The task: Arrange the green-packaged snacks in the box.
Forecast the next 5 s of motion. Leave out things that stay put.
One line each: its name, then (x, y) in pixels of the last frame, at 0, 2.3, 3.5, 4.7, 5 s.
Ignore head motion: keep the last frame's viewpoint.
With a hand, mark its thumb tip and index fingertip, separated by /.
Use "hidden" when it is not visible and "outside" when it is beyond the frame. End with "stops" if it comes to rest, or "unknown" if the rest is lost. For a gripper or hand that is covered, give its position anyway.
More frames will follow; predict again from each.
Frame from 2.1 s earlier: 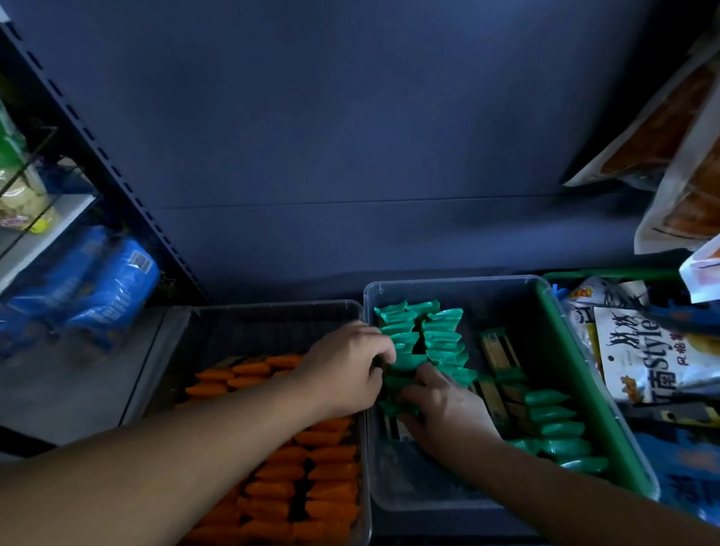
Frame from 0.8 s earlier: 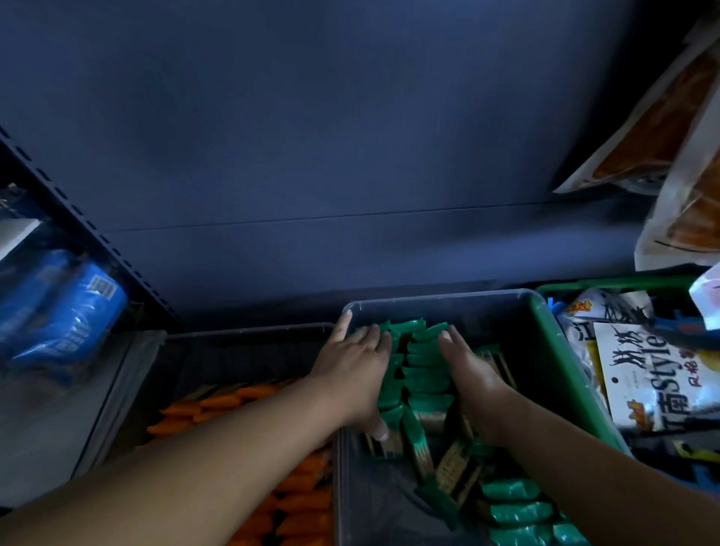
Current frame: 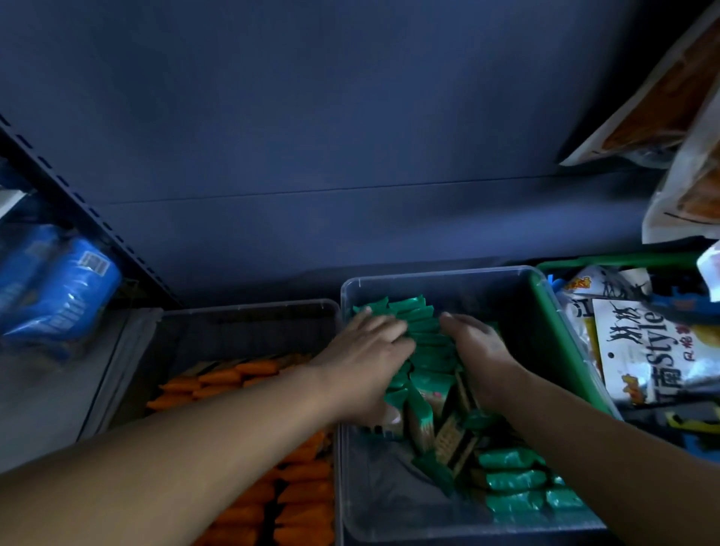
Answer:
small stack of green snack packets: (512, 480) (512, 480) (498, 440) (464, 332) (469, 343)
left hand: (400, 419)/(413, 342) (465, 442)/(463, 443) (492, 474)/(476, 451) (377, 398)/(389, 382) (383, 392)/(392, 366)
right hand: (436, 318)/(429, 322) (488, 425)/(476, 418) (517, 507)/(478, 406) (457, 366)/(460, 284) (460, 369)/(458, 332)

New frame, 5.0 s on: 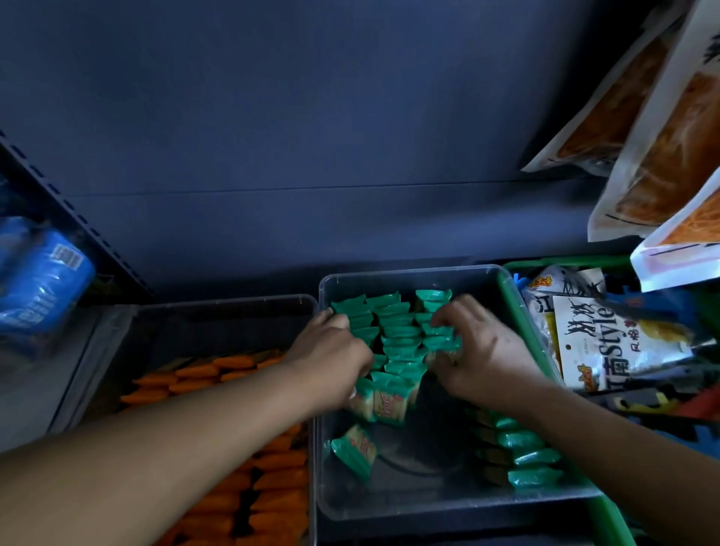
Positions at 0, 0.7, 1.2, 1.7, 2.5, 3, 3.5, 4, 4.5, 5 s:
green snack packet: (354, 450) (354, 450) (379, 436) (365, 410) stops
green and tan snack packet: (469, 346) (469, 346) hidden hidden hidden hidden hidden (490, 338) (488, 320) (465, 320)
left hand: (358, 382)/(368, 359) (365, 375)/(370, 369) (360, 433)/(373, 409) (362, 386)/(379, 371) (512, 329)/(476, 328) (516, 351)/(476, 334) (497, 373)/(477, 340) (476, 319)/(507, 309) (476, 319)/(486, 286) (443, 312)/(445, 287)
right hand: (430, 359)/(429, 325) (400, 406)/(406, 364) (418, 404)/(428, 403) (493, 391)/(489, 380) (539, 337)/(544, 341) (540, 335)/(545, 350) (533, 334)/(542, 348) (529, 324)/(541, 320) (484, 353)/(485, 306) (512, 345)/(500, 316)

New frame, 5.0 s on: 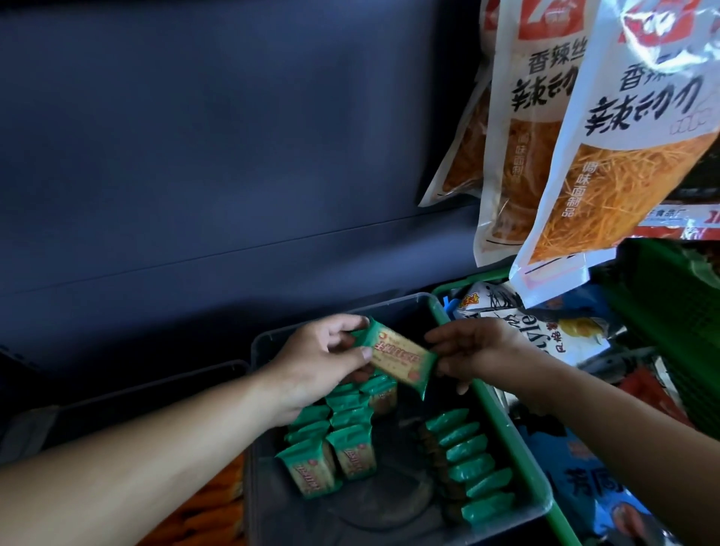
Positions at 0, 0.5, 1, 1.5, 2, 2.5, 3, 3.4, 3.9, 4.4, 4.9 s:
green and tan snack packet: (396, 356) (426, 358) (440, 402) (429, 378) (409, 341) (403, 327) (403, 327) (403, 327) hidden hidden hidden
row of green snack packets: (467, 464) (467, 464) (465, 456) (453, 429) (432, 380) (427, 378) stops
bunch of orange snack packets: (210, 509) (210, 509) (210, 509) (210, 509) (210, 509) (210, 509) (210, 509) (210, 509) outside (131, 544) outside
left hand: (372, 353)/(371, 327) (392, 394)/(382, 369) (484, 508)/(453, 521) (430, 456)/(432, 464) (420, 404)/(423, 408) (363, 399)/(368, 383) (316, 450)/(317, 399) (315, 452)/(314, 380) outside outside/(139, 485) outside
right hand: (443, 372)/(428, 345) (445, 346)/(438, 336) (442, 402)/(432, 385) (432, 379)/(418, 365) (426, 347)/(399, 328) (444, 386)/(401, 356) (356, 445)/(344, 387) (353, 448)/(339, 378) outside outside/(165, 467) outside

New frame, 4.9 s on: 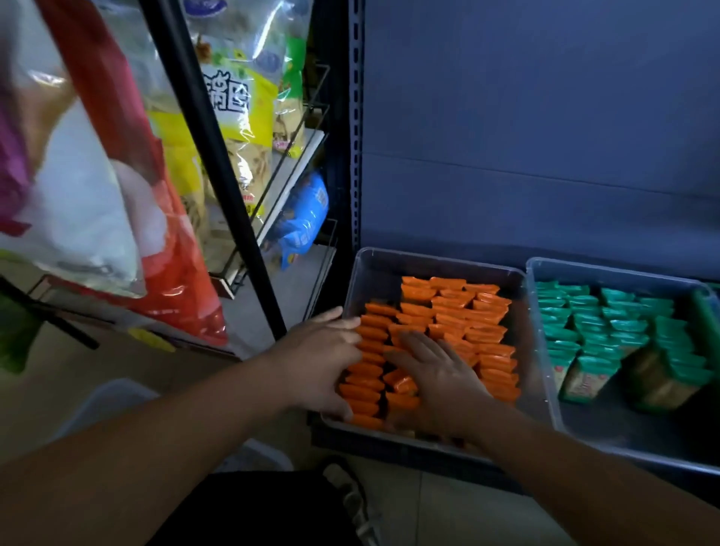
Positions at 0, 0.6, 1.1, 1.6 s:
left hand: (355, 419)/(356, 365) (364, 351)/(376, 323) (392, 367)/(386, 349) (417, 375)/(410, 354)
right hand: (386, 419)/(382, 343) (407, 385)/(409, 316) (447, 384)/(452, 312) (450, 389)/(450, 332)

